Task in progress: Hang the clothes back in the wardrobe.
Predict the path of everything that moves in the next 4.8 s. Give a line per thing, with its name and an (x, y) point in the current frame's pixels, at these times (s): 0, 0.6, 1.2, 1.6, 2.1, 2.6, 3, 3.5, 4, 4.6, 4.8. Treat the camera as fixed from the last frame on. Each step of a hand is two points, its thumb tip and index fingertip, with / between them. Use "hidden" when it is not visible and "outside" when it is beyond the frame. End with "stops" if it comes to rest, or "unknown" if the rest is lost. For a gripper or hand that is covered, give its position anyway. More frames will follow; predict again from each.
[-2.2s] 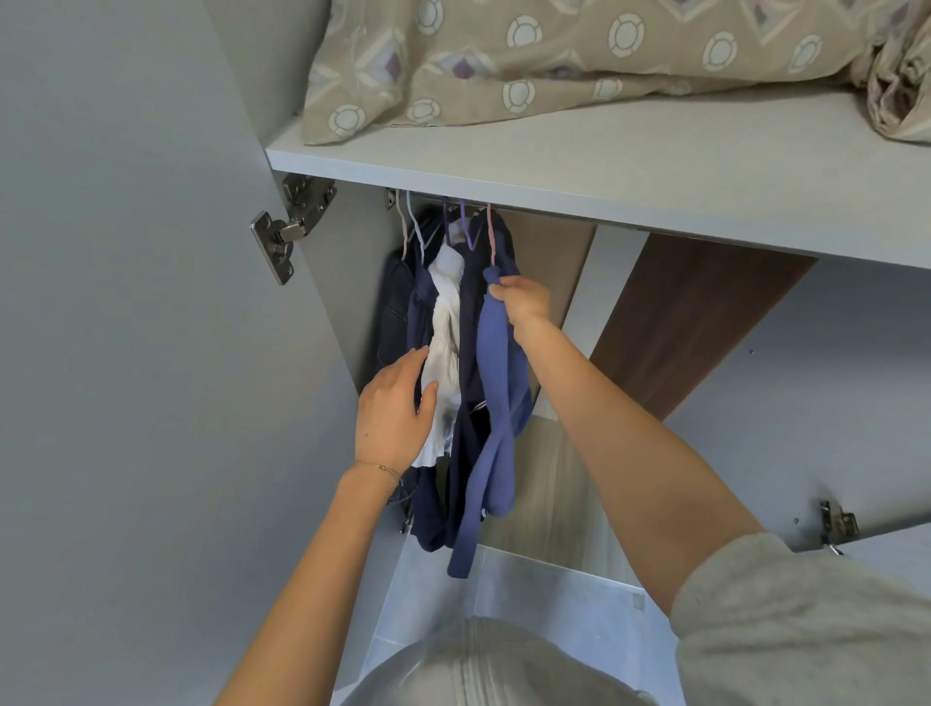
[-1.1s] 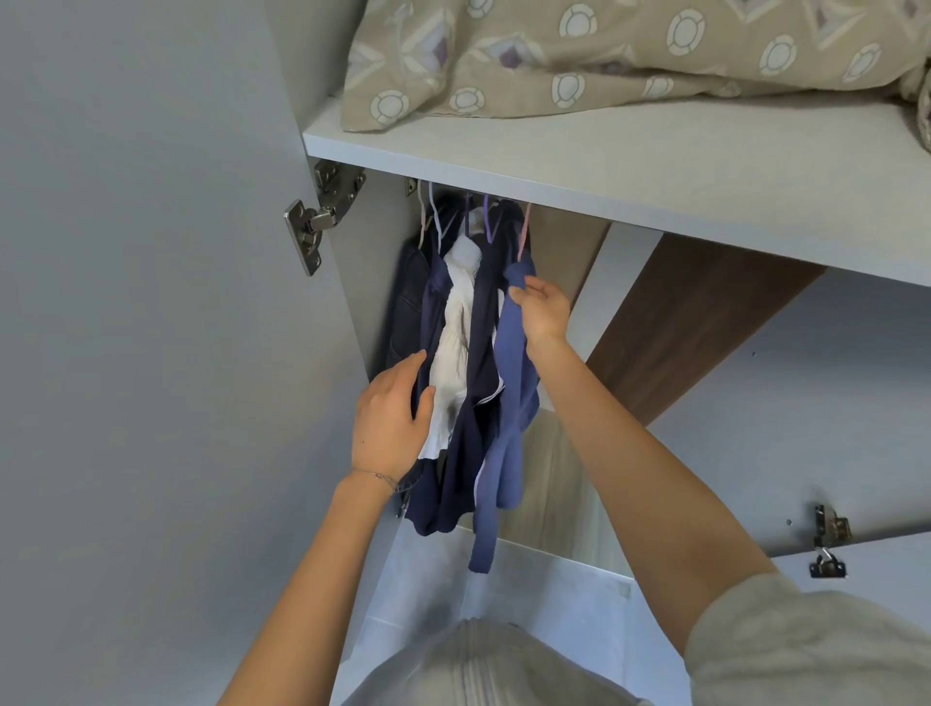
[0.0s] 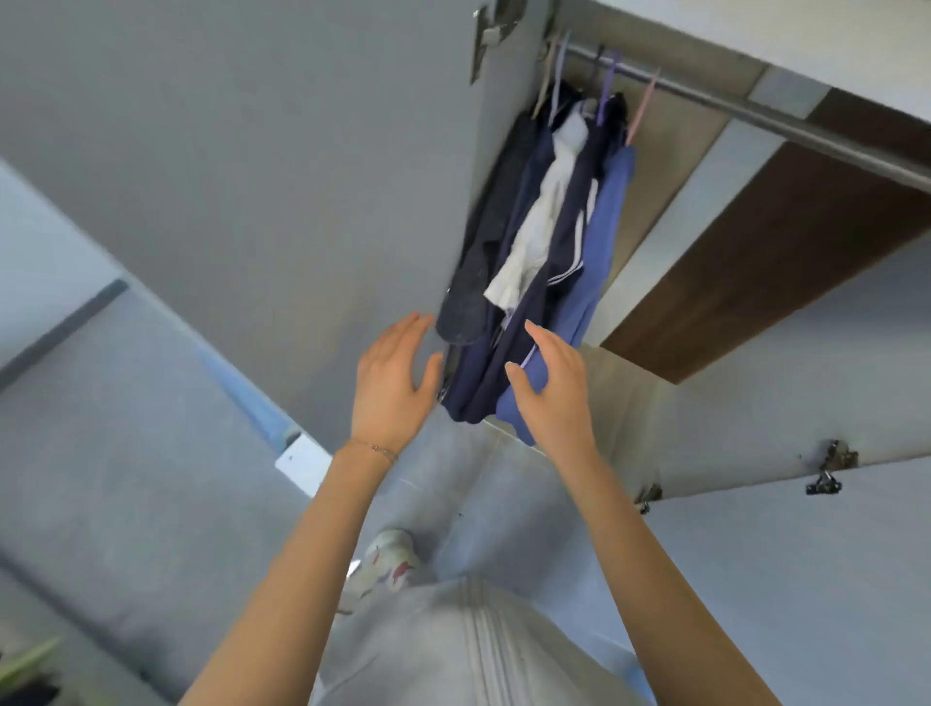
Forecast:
left hand: (436, 354)/(427, 322) (215, 624)/(183, 582) outside outside outside outside outside outside outside outside outside
right hand: (512, 364)/(526, 327) (292, 574)/(276, 523) outside outside outside outside outside outside outside outside outside

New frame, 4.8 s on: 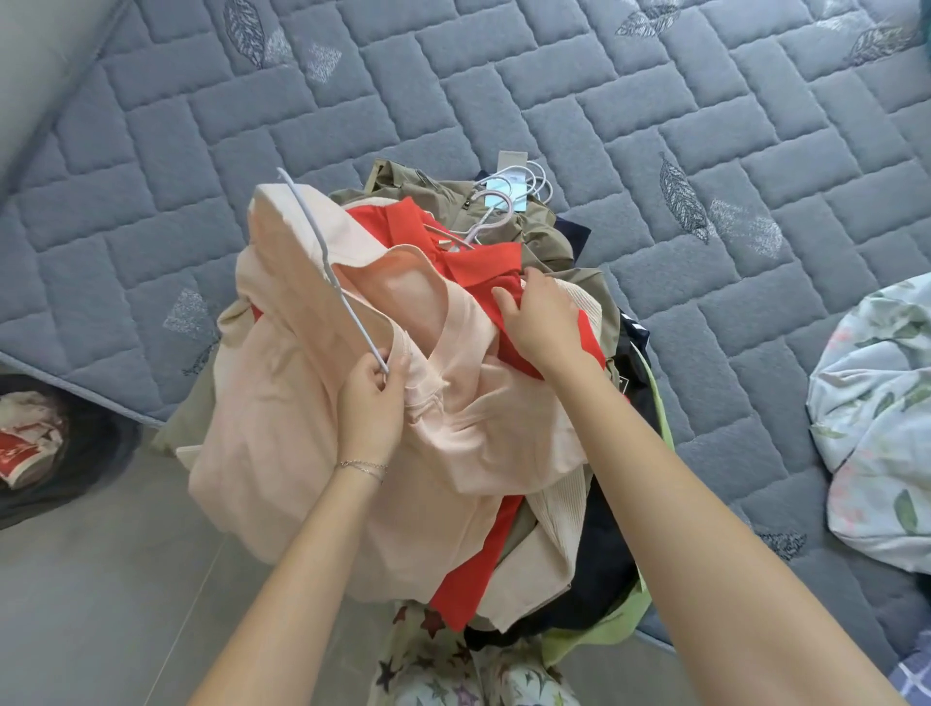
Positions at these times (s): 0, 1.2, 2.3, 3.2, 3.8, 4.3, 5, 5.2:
pale pink T-shirt on hanger: (349, 429) outside hidden outside outside hidden outside outside

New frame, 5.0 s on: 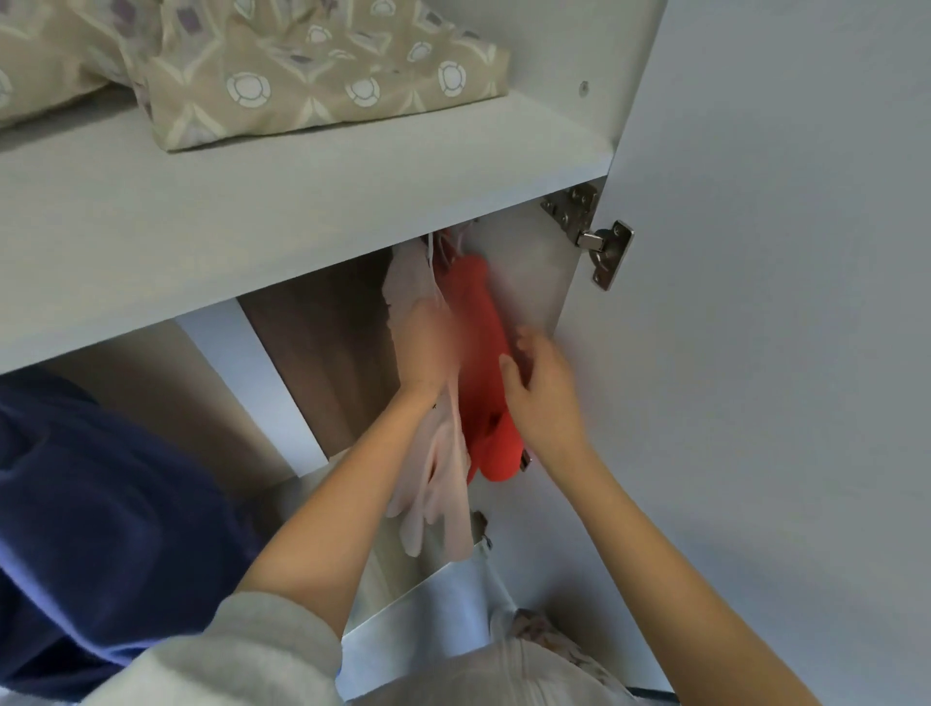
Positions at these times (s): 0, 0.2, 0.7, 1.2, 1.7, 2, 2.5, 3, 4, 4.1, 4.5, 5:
pale pink T-shirt on hanger: (433, 429) (453, 414) (452, 386) stops
left hand: (438, 312)/(441, 329) (461, 310)/(465, 325) (435, 382)/(434, 364) (225, 601)/(216, 559) outside unknown
right hand: (506, 359)/(516, 331) (516, 381)/(523, 351) (490, 434)/(495, 398) (356, 523)/(353, 476) outside unknown

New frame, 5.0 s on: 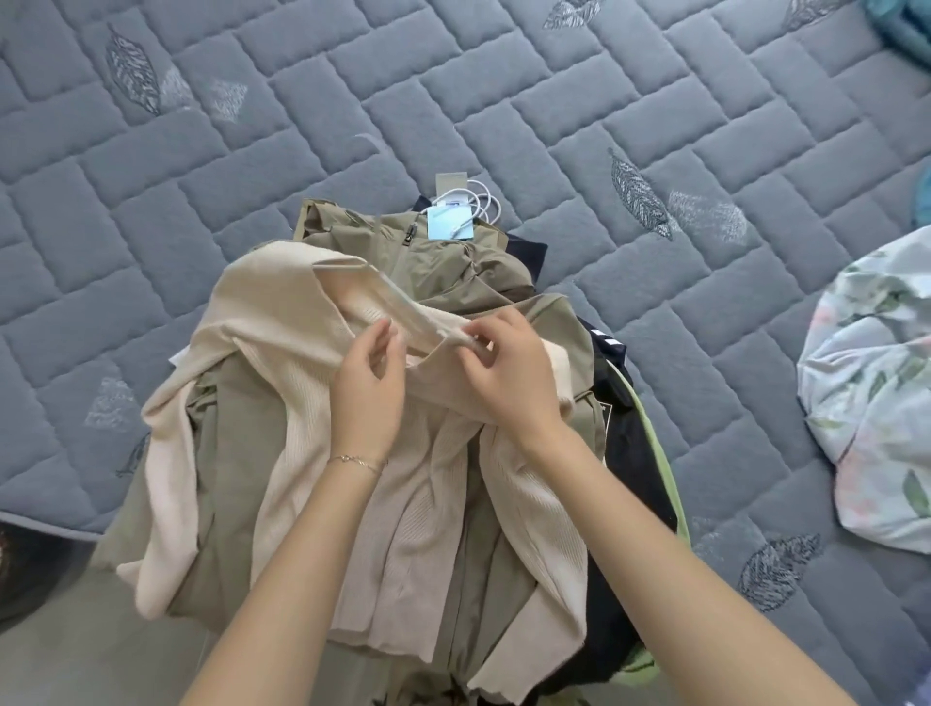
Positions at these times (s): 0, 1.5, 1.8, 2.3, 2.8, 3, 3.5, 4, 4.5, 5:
beige long-sleeve top on hanger: (407, 444) (342, 500) outside hidden hidden hidden hidden hidden hidden hidden
olive jacket on hanger: (487, 531) (444, 415) (268, 600) outside outside outside outside outside outside outside
left hand: (400, 337)/(393, 321) (17, 528)/(83, 556) unknown
right hand: (465, 345)/(463, 338) (292, 424)/(357, 452) unknown

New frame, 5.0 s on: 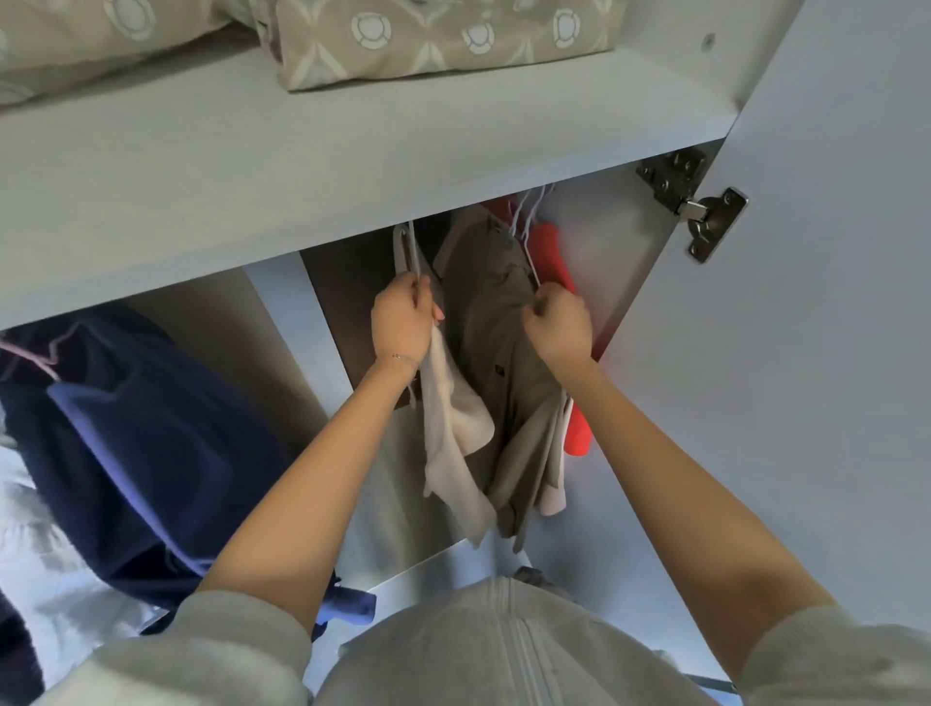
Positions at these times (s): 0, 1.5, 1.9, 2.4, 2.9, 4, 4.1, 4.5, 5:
beige long-sleeve top on hanger: (451, 408) (482, 371) stops
olive jacket on hanger: (506, 357) (536, 381) stops
left hand: (421, 276)/(430, 301) (452, 401)/(442, 372) (308, 578)/(271, 540) outside unknown
right hand: (536, 310)/(536, 318) (535, 416)/(536, 370) (415, 520)/(399, 464) outside unknown

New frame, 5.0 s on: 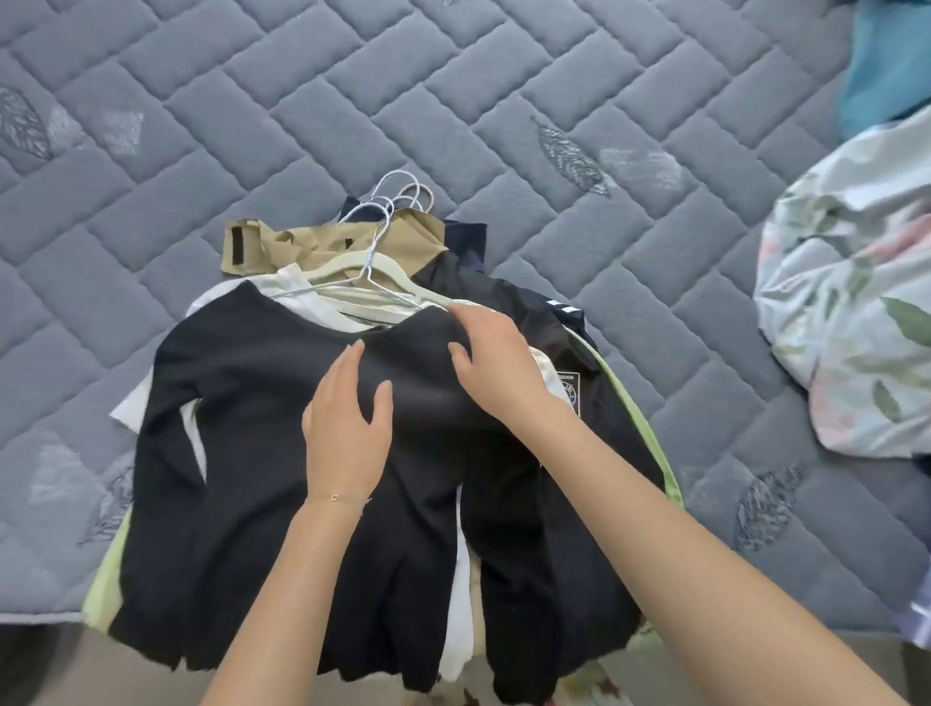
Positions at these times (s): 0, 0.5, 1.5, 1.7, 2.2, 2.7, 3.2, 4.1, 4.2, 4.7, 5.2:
black long-sleeve top on hanger: (378, 488) (333, 471) (274, 520) (230, 566) outside hidden hidden hidden hidden hidden hidden
white T-shirt on hanger: (342, 306) (342, 306) (392, 386) (322, 411) hidden hidden hidden hidden hidden hidden hidden
left hand: (382, 382)/(359, 340) (381, 371)/(368, 347) (314, 414)/(330, 413) (190, 475)/(232, 481) unknown
right hand: (454, 343)/(448, 307) (429, 335)/(443, 338) (404, 339)/(420, 348) (300, 388)/(333, 409) unknown

